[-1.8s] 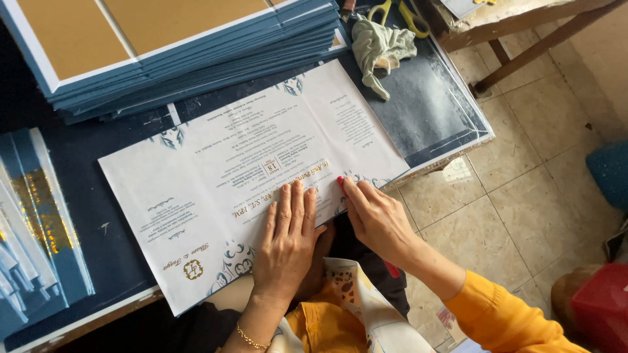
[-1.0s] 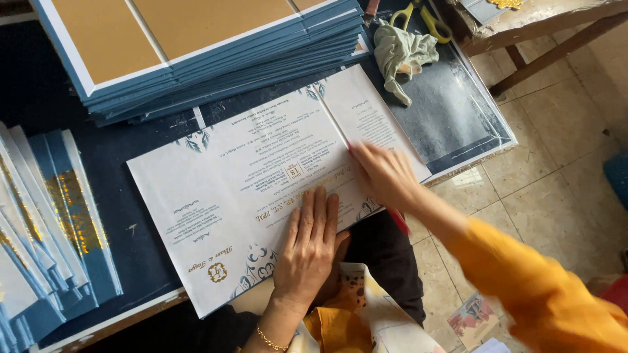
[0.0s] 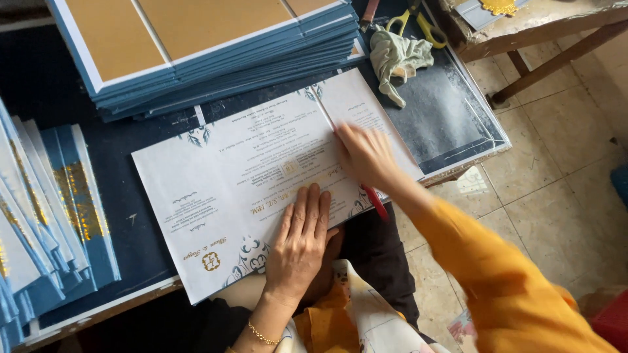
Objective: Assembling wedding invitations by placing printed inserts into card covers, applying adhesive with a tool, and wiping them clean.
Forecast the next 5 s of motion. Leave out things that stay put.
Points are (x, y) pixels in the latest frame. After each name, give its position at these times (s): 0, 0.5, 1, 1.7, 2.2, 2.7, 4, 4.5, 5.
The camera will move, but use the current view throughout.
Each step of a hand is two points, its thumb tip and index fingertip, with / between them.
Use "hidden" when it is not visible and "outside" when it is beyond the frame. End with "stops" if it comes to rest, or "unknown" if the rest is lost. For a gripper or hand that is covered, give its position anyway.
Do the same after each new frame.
white printed tri-fold invitation card: (277, 176) (277, 176) (277, 176) (277, 176) (277, 176) (277, 176) (287, 209) (312, 184) (289, 184)
red pen-like tool: (360, 175) (379, 227) (241, 160) (235, 157) (269, 253) (394, 182) (461, 204) (414, 192) (398, 215)
left hand: (337, 229)/(327, 196) (330, 245)/(308, 199) (212, 263)/(203, 237) (212, 260)/(200, 238) (204, 268)/(197, 239) (229, 226)/(207, 198) (282, 270)/(288, 288) (349, 238)/(332, 187) (361, 241)/(321, 178)
right hand: (338, 139)/(343, 146) (364, 191)/(370, 193) (220, 133)/(222, 127) (211, 127)/(215, 125) (246, 219)/(245, 198) (362, 168)/(360, 156) (459, 176)/(459, 162) (395, 193)/(369, 182) (382, 215)/(350, 209)

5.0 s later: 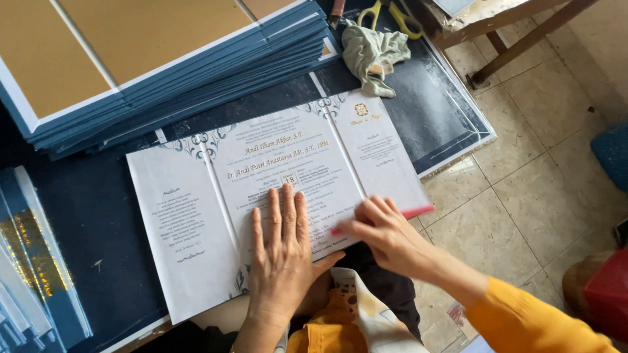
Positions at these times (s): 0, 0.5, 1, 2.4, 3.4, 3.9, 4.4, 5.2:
red pen-like tool: (384, 220) (330, 165) (285, 116) (193, 218) (223, 316) (341, 240) (381, 82) (367, 81)
crumpled pale green cloth: (373, 55) (373, 55) (373, 55) (373, 55) (373, 55) (373, 55) (347, 56) (352, 79)
left hand: (347, 251)/(299, 191) (245, 231)/(215, 188) (199, 239)/(159, 205) (187, 311)/(117, 278) (151, 329)/(128, 289) (266, 279)/(237, 233) (309, 268)/(286, 216) (301, 235)/(310, 196)
right hand: (367, 220)/(334, 217) (305, 169)/(288, 172) (254, 117)/(250, 127) (179, 222)/(137, 233) (184, 310)/(178, 300) (324, 221)/(311, 201) (333, 71)/(346, 53) (327, 89)/(329, 78)

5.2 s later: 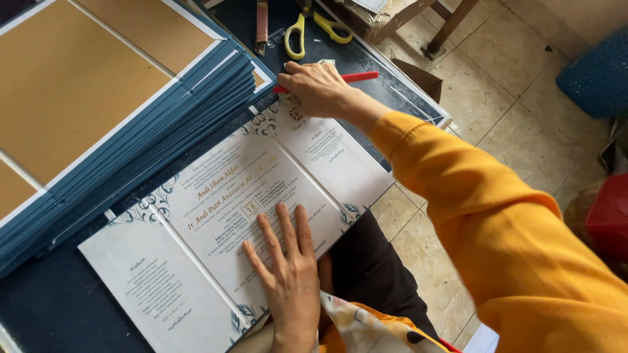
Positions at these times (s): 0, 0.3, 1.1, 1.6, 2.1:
red pen-like tool: (327, 82) (412, 183) (381, 207) (331, 155) (284, 130)
crumpled pale green cloth: (312, 83) (379, 167) (343, 196) (296, 140) (258, 124)
left hand: (300, 244)/(298, 206) (301, 241)/(295, 206) (301, 241)/(294, 208) (304, 252)/(292, 212) (208, 294)/(147, 277)
right hand: (291, 98)/(290, 88) (381, 184)/(368, 178) (341, 209)/(338, 206) (296, 165)/(291, 157) (247, 146)/(236, 128)

